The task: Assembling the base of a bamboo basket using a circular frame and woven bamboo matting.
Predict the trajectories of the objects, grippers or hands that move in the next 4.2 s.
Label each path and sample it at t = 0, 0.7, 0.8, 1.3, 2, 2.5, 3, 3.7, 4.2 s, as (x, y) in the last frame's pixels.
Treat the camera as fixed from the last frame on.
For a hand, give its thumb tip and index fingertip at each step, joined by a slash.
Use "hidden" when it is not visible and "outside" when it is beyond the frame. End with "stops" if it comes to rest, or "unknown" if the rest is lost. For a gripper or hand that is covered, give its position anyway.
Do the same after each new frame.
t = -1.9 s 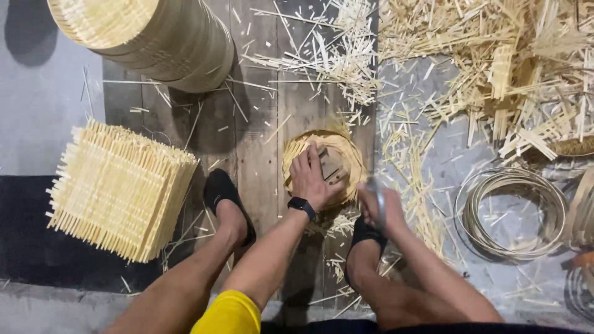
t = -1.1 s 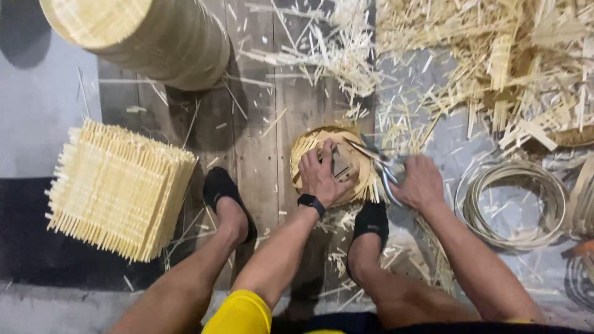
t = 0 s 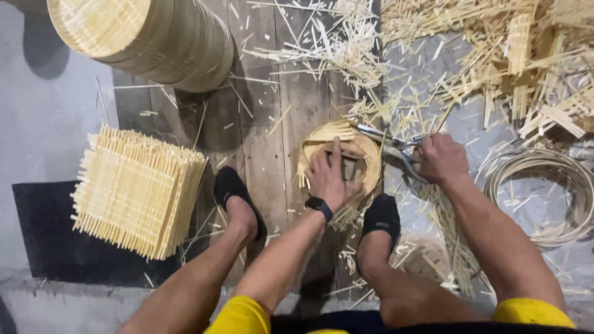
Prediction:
large metal scissors: (394, 146) (395, 154) (398, 149) (398, 150) (400, 158) (399, 157) (390, 155) (389, 153) (393, 158)
round woven bamboo tray: (340, 164) (342, 172) (341, 169) (338, 174) stops
round wooden mold with block handle: (344, 164) (344, 173) (343, 171) (340, 174) (341, 177) stops
left hand: (360, 189)/(334, 141) (341, 194)/(359, 154) (335, 190)/(361, 155) (360, 186)/(311, 154) (346, 199)/(330, 149) (343, 204)/(346, 153) (345, 199)/(340, 153) (354, 198)/(354, 156) (342, 206)/(365, 174)
right hand: (415, 154)/(427, 147) (414, 162)/(421, 152) (417, 158)/(425, 149) (404, 165)/(429, 150) (412, 162)/(424, 155) (409, 163)/(419, 150) (394, 168)/(414, 147) (400, 167)/(415, 155) (409, 165)/(414, 155)

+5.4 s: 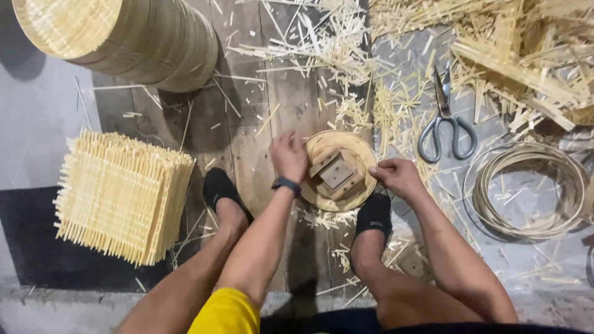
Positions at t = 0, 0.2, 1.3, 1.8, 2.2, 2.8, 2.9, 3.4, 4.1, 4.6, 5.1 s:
round woven bamboo tray: (337, 171) (337, 174) (335, 182) (331, 177) (322, 175) (319, 157) (318, 155) outside (62, 3) (73, 24) (73, 24)
round wooden mold with block handle: (336, 172) (338, 174) (339, 184) (325, 182) (336, 175) (427, 158) (421, 160) (408, 163) (390, 167) (326, 152) (319, 153)
left hand: (304, 137)/(299, 135) (303, 167)/(301, 166) (306, 187)/(309, 182) (286, 165)/(303, 166) (285, 153)/(293, 155) (337, 199)/(336, 183) (328, 197)/(333, 180) (142, 48)/(143, 32) (115, 36)/(97, 11) (287, 145)/(284, 132) (168, 205)/(150, 197)
right hand: (372, 170)/(382, 167) (376, 175)/(375, 174) (335, 212)/(357, 151) (325, 205)/(326, 160) (338, 194)/(359, 145) (425, 172)/(459, 140) (420, 173)/(451, 141) (407, 174)/(438, 142) (398, 175)/(411, 143) (367, 153)/(364, 145) (394, 155)/(393, 149)

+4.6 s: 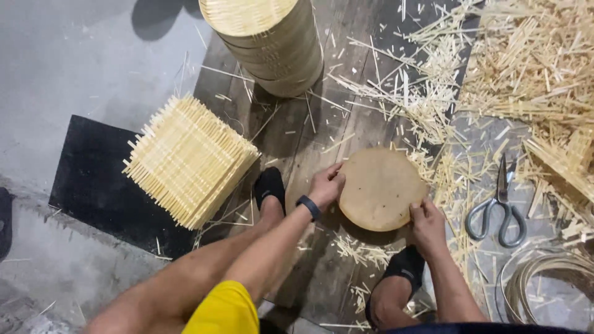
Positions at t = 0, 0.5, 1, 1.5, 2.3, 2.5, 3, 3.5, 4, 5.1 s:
square woven bamboo mat: (184, 161) (183, 162) (189, 155) (220, 147) (391, 192) (396, 191) (381, 189) (386, 187) stops
square woven bamboo mat: hidden hidden hidden (195, 142) (317, 140) stops
left hand: (342, 173)/(341, 161) (219, 186)/(205, 174) (215, 154)/(214, 150) (252, 186)/(227, 155) (358, 238)/(374, 226) (356, 197)/(345, 173) (342, 183)/(332, 181) (359, 208)/(395, 183) (361, 224)/(390, 197) (409, 211)/(418, 182)
right hand: (413, 204)/(409, 197) (437, 215)/(435, 209) (434, 215)/(425, 214) (437, 216)/(428, 215) (425, 207)/(427, 201) (424, 202)/(427, 197) (416, 202)/(429, 199) (416, 198)/(429, 196) (416, 201)/(429, 200) (570, 303)/(576, 302)

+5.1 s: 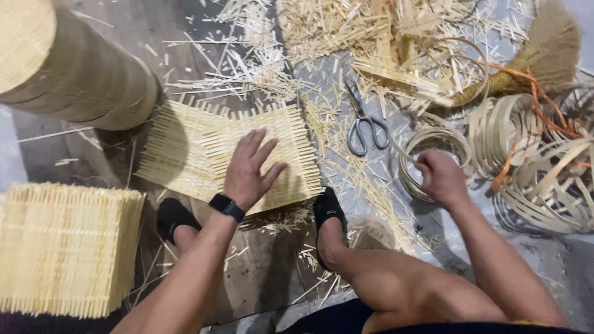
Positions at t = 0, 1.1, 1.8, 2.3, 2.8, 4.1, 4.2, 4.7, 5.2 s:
thin bamboo hoop: (422, 153) (321, 233) (270, 165) (260, 156) (263, 161) (264, 168) (265, 164) (270, 162) (268, 167)
left hand: (282, 168)/(274, 140) (259, 154)/(268, 195) (193, 147)/(213, 149) (203, 152)/(204, 155) (223, 172)/(217, 168) (227, 157)/(219, 152) (243, 132)/(237, 122) (249, 125)/(251, 125) (246, 127)/(245, 134)
right hand: (418, 166)/(420, 162) (273, 199)/(271, 191) (318, 117)/(308, 136) (300, 140)/(303, 134) (296, 145)/(298, 137) (289, 152)/(292, 139) (255, 195)/(257, 156) (259, 168)/(260, 165) (264, 123)/(266, 128)

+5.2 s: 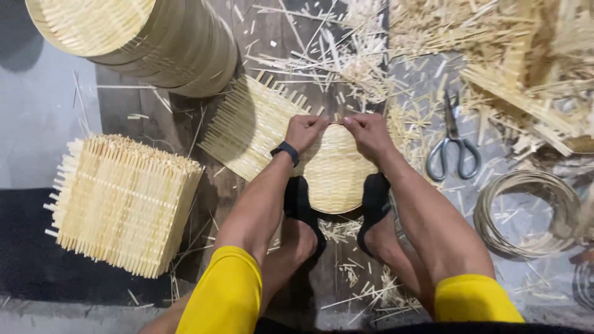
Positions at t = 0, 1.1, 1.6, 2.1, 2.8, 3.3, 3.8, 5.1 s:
large metal scissors: (452, 139) (451, 146) (446, 171) (423, 178) (402, 167) (406, 165) (398, 157) (392, 151)
round wooden mold with block handle: hidden (348, 164) (356, 169) (353, 167) (359, 173) (354, 177) stops
square woven bamboo mat: (337, 167) (356, 173) (359, 173) (357, 171) (362, 176) (356, 179) (352, 173) (352, 176)
thin bamboo hoop: (337, 168) (348, 168) (352, 171) (351, 169) (356, 175) (350, 178) stops
left hand: (326, 120)/(322, 126) (372, 171)/(318, 148) (368, 185)/(344, 139) (368, 186)/(342, 141) (364, 197)/(360, 143) (352, 200)/(368, 152) (362, 183)/(343, 139) (361, 199)/(336, 151)
right hand: (348, 122)/(348, 127) (440, 178)/(464, 169) (417, 189)/(424, 191) (410, 193)/(419, 205) (423, 180)/(430, 175) (420, 176)/(433, 167) (401, 173)/(427, 160) (403, 164)/(418, 151)

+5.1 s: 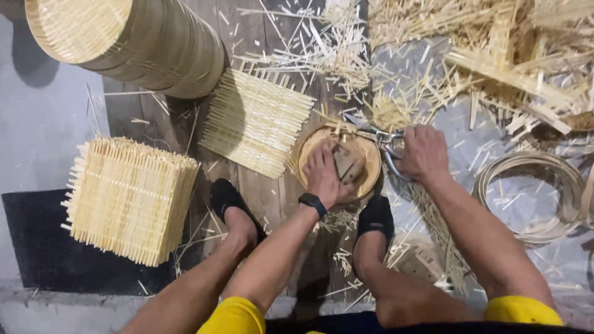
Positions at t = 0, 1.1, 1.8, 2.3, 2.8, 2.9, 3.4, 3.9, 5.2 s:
large metal scissors: (384, 139) (392, 150) (396, 154) (434, 138) (429, 143) stops
round wooden mold with block handle: (342, 164) (341, 169) (334, 169) (335, 171) (342, 175) (340, 178) (343, 182) (342, 173) (330, 191)
square woven bamboo mat: (339, 165) (339, 170) (332, 170) (333, 171) (342, 175) (340, 177) (342, 182) (342, 175) (335, 186)
thin bamboo hoop: (339, 165) (339, 170) (332, 170) (333, 171) (342, 175) (340, 177) (342, 182) (342, 175) (335, 186)
left hand: (352, 189)/(323, 142) (340, 190)/(350, 148) (350, 193)/(350, 150) (347, 170)/(343, 150) (342, 137)/(339, 135) (342, 138)/(336, 135) (309, 173)/(304, 168) (315, 193)/(322, 189) (295, 167)/(302, 167)
right hand: (394, 152)/(410, 137) (395, 165)/(422, 153) (409, 165)/(422, 156) (413, 151)/(443, 153) (375, 163)/(378, 164) (375, 161)/(378, 164) (381, 187)/(379, 187) (375, 193)/(372, 195) (331, 209)/(336, 166)

